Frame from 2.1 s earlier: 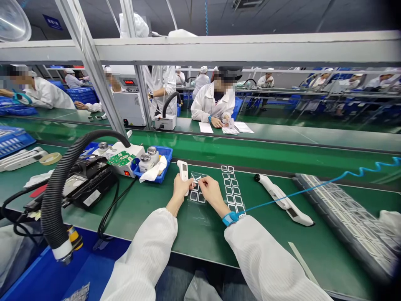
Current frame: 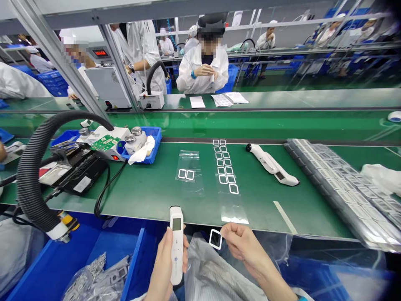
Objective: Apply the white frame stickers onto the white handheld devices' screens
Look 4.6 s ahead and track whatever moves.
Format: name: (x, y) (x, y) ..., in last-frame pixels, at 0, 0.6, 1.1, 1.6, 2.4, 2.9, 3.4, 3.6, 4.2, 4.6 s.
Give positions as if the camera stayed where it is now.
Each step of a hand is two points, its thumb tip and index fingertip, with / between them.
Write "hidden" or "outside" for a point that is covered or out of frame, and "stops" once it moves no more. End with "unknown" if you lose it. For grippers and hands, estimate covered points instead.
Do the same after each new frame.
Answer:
white handheld thermometer: (177, 245) (198, 255) (200, 257) (204, 259) (211, 220) (215, 212) (219, 205) (271, 161) (286, 157) (285, 155)
white frame sticker: (216, 239) (200, 230) (200, 231) (206, 237) (222, 214) (230, 212) (237, 211) (287, 171) (291, 159) (290, 157)
left hand: (172, 226)/(184, 226) (192, 230)/(209, 249) (194, 229)/(209, 249) (213, 241)/(212, 251) (217, 219)/(218, 223) unknown
right hand: (218, 227)/(225, 237) (204, 219)/(207, 230) (208, 232)/(203, 228) (206, 221)/(200, 221) unknown

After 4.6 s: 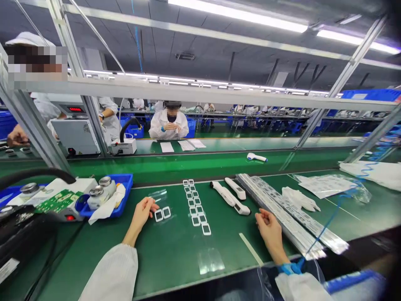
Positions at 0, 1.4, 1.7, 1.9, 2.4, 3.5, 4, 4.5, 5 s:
white frame sticker: (167, 212) (165, 205) (164, 204) (167, 205) (170, 206) (173, 208) (173, 210) (172, 212) (191, 176)
white frame sticker: (159, 215) (158, 210) (157, 209) (160, 209) (162, 208) (166, 210) (166, 211) (165, 212) (163, 210)
clear plastic backing sheet: (161, 207) (160, 202) (159, 201) (162, 202) (165, 202) (168, 202) (168, 202) (168, 203) (165, 199)
left hand: (156, 195)/(155, 200) (155, 199)/(151, 196) (155, 199)/(152, 197) (158, 198)/(155, 198) (161, 193)/(159, 198) (166, 192)/(164, 198) (166, 193)/(164, 198) (168, 194)/(165, 199) (164, 193)/(160, 197)

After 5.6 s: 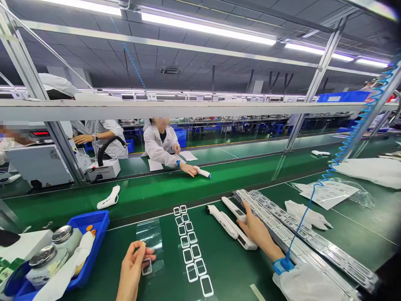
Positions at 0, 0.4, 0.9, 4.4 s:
white handheld thermometer: (234, 209) (214, 187) (202, 177) hidden
white handheld thermometer: (222, 221) (222, 221) (222, 221) outside
white frame sticker: (239, 212) (218, 187) hidden hidden
white frame sticker: (237, 196) (223, 175) (210, 168) outside
white frame sticker: (146, 267) (147, 265) (149, 264) (131, 274)
clear plastic backing sheet: (149, 247) (151, 247) (153, 248) (144, 254)
right hand: (241, 219)/(243, 201) (219, 191)/(223, 178) (204, 179)/(208, 170) outside

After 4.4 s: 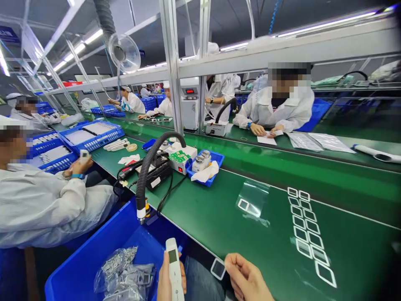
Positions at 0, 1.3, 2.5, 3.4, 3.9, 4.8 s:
white handheld thermometer: (175, 272) (216, 298) outside outside outside (351, 182)
white frame sticker: (218, 268) (261, 296) (231, 277) (258, 283) (286, 296) (361, 186)
left hand: (167, 250)/(179, 254) (212, 267)/(225, 281) (215, 273)/(226, 294) (247, 283)/outside outside (253, 194)/(246, 200)
right hand: (226, 257)/(230, 274) (257, 286)/(264, 295) (232, 264)/(235, 280) (268, 288)/(253, 269) (278, 284)/(264, 280) (355, 192)/(358, 196)

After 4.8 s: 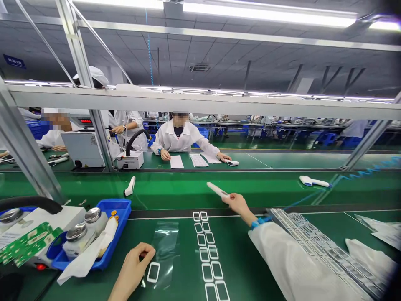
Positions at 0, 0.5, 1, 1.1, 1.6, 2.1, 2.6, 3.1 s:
white handheld thermometer: (219, 192) (226, 184) (209, 192) (209, 192) (209, 192) (209, 192) (209, 192) hidden
white frame sticker: (224, 194) (229, 185) (210, 193) (210, 193) (210, 193) (210, 193) (210, 193) hidden
white frame sticker: (154, 272) (154, 263) (156, 263) (155, 264) (156, 274) outside outside outside
clear plastic backing sheet: (164, 253) (162, 247) (161, 246) (161, 245) (158, 247) (175, 251) outside hidden
left hand: (158, 247)/(155, 256) (154, 243)/(153, 247) (154, 244)/(154, 250) (154, 245)/(154, 250) (152, 244)/(150, 249) (186, 287)/(188, 281) outside (274, 288)/(289, 287)
right hand: (224, 198)/(226, 201) (228, 186)/(230, 186) (164, 250)/(162, 257) (162, 251)/(160, 258) (164, 262)/(166, 272) outside outside outside

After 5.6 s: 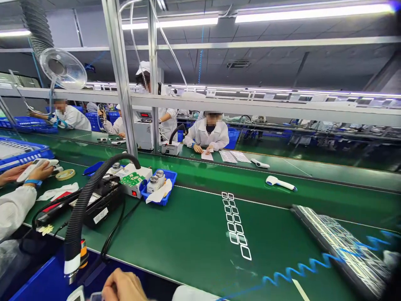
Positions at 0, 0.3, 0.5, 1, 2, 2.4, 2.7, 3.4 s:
white frame sticker: hidden (182, 300) outside outside outside outside outside outside

